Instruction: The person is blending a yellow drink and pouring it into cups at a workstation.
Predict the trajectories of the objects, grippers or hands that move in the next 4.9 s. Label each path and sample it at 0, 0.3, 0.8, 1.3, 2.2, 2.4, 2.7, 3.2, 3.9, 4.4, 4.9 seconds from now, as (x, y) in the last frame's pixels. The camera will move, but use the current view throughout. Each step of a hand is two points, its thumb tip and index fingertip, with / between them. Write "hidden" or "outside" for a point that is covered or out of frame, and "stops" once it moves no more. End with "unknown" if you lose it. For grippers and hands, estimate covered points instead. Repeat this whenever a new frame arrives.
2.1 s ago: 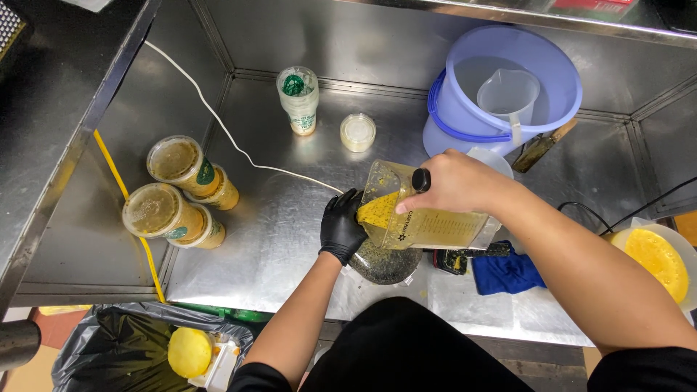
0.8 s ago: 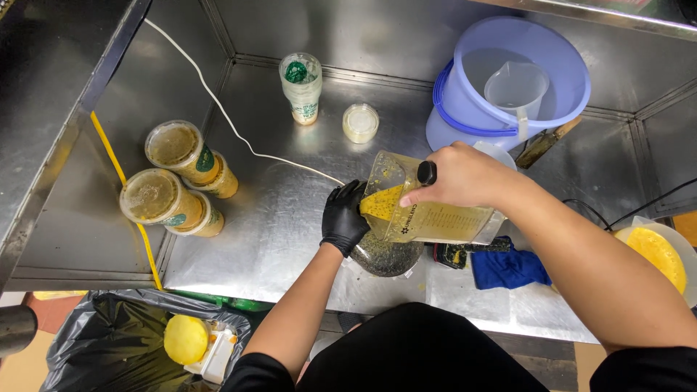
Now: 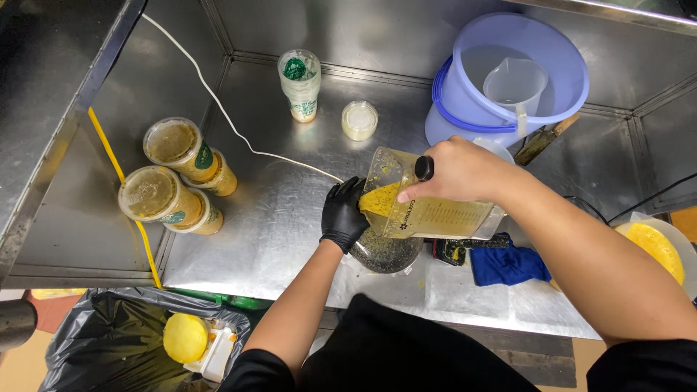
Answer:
right hand: (401, 202)/(435, 187) (403, 201)/(436, 185) (402, 200)/(441, 185) (406, 202)/(443, 179) (399, 202)/(439, 175) (399, 202)/(436, 177) (399, 202)/(434, 183) (394, 202)/(430, 182) (395, 200)/(427, 177) stops

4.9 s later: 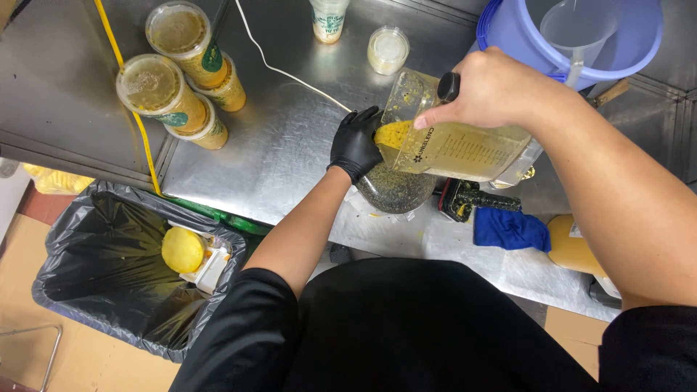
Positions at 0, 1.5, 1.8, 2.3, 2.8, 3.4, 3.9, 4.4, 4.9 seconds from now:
clear blender jar: (457, 135) (453, 132) (453, 130) (453, 130) (450, 128) (447, 128) (442, 127) (436, 133) (440, 105)
left hand: (386, 147)/(385, 113) (381, 145)/(382, 111) (383, 147)/(382, 109) (381, 145)/(381, 108) (382, 143)/(381, 107) (384, 144)/(380, 108) (382, 145)/(374, 106) (378, 133)/(359, 109) (374, 127)/(380, 116)
right hand: (419, 128)/(462, 107) (413, 128)/(457, 109) (410, 128)/(455, 109) (409, 128)/(453, 108) (409, 127)/(452, 103) (400, 129)/(445, 103) (385, 128)/(434, 91) (359, 127)/(389, 84) (343, 122)/(359, 78)

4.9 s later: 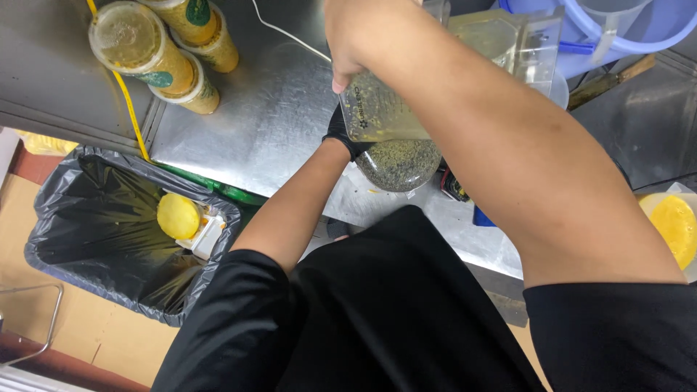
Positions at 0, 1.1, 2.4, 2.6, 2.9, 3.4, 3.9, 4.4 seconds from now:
clear blender jar: (446, 78) (478, 103) (454, 83) stops
white cylindrical juicer pusher: (514, 160) (514, 160) (514, 160) (514, 160) (516, 164) (520, 181) (379, 76) (381, 96)
left hand: (377, 102)/(384, 90) (399, 130)/(392, 83) (433, 150)/(437, 94) (453, 188)/(457, 144) (454, 200)/(461, 178) (484, 159)/(486, 169) (386, 76)/(380, 24) (394, 115)/(410, 76)
right hand: (341, 94)/(360, 46) (449, 101)/(494, 76) (536, 161)/(578, 147) (512, 169)/(555, 140) (512, 163)/(550, 139) (551, 196)/(579, 162) (464, 194)/(485, 169) (445, 231)/(460, 219)

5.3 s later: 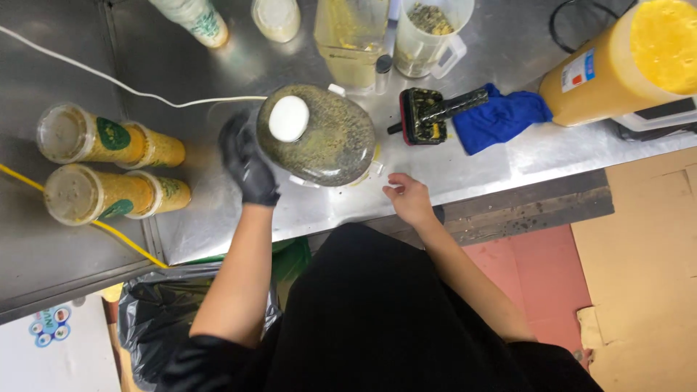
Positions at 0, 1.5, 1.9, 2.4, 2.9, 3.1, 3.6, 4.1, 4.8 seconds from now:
small clear measuring cup of yellow juice: (370, 167) (370, 167) (370, 167) (374, 161) (375, 159) (374, 162) (370, 172) (394, 175) (465, 159)
left hand: (247, 135)/(244, 117) (438, 166)/(442, 159) (424, 171)/(428, 162) (367, 222)/(370, 214) (342, 221)/(346, 213) (343, 218)/(348, 210) (349, 210)/(353, 202) (354, 207)/(361, 200) (436, 141)/(457, 142)
right hand: (385, 188)/(390, 177) (496, 169)/(492, 163) (487, 170)/(481, 164) (389, 176)/(387, 162) (375, 173)/(382, 181) (375, 175)/(383, 183) (390, 184)/(398, 193) (417, 187)/(425, 196) (513, 169)/(521, 182)

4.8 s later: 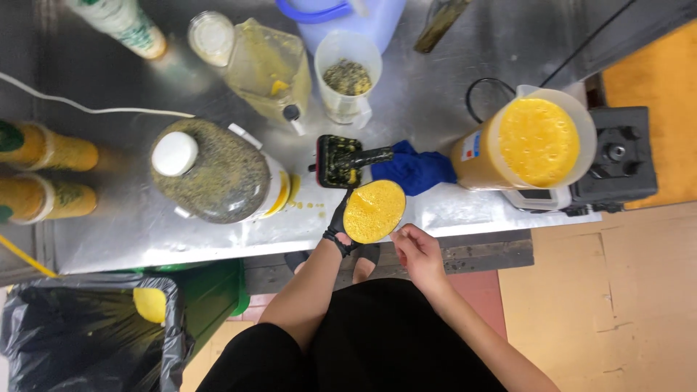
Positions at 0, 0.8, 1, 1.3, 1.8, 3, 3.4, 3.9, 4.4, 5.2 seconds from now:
small clear measuring cup of yellow juice: (374, 211) (463, 161) (504, 150) (514, 140) (517, 137) (516, 137) (516, 136) (446, 152) (362, 180) (286, 215)
left hand: (351, 190)/(372, 193) (417, 156)/(436, 158) (416, 157)/(440, 165) (421, 159)/(447, 174) (423, 162)/(447, 176) (407, 167)/(429, 177) (401, 167)/(421, 175) (354, 187)/(375, 187) (303, 222)/(324, 213) (203, 262)/(226, 249)
right hand: (395, 234)/(400, 247) (496, 198)/(493, 209) (514, 186)/(512, 204) (528, 173)/(523, 191) (535, 170)/(528, 184) (535, 169)/(525, 177) (518, 169)/(508, 188) (458, 181)/(458, 204) (384, 207)/(385, 220) (304, 231)/(309, 242)

